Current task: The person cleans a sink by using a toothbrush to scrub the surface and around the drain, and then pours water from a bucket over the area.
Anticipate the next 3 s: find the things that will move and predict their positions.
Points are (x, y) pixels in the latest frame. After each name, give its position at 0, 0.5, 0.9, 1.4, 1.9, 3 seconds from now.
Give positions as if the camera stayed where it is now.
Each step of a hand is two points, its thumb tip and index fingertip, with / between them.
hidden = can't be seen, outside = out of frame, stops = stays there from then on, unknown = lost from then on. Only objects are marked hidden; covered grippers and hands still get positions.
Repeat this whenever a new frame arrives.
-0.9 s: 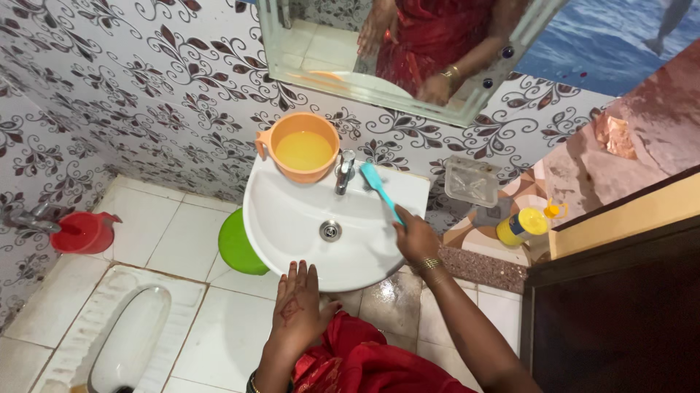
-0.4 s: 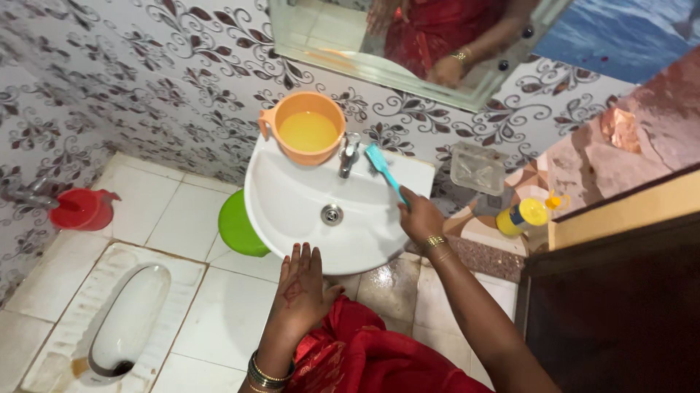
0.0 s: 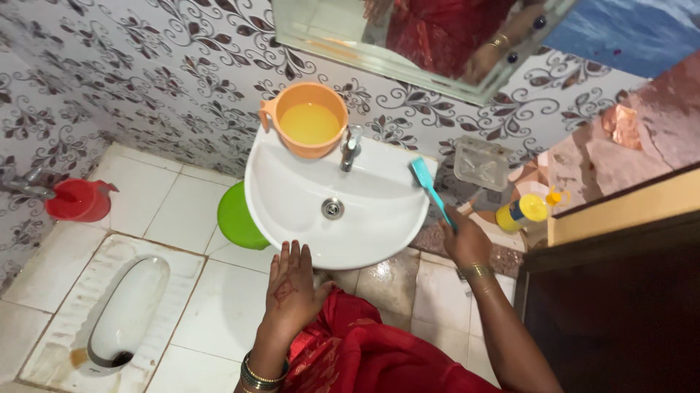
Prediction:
turquoise scrub brush: (431, 191) (361, 187) (341, 184) (276, 179) (278, 185) (319, 233)
left hand: (331, 283)/(302, 246) (328, 285)/(297, 247) (314, 291)/(279, 256) (298, 295)/(261, 264) (304, 287)/(271, 254) (314, 286)/(281, 251)
right hand: (443, 225)/(447, 208) (383, 215)/(376, 196) (365, 207)/(357, 191) (292, 198)/(289, 186) (293, 205)/(292, 190) (340, 238)/(337, 234)

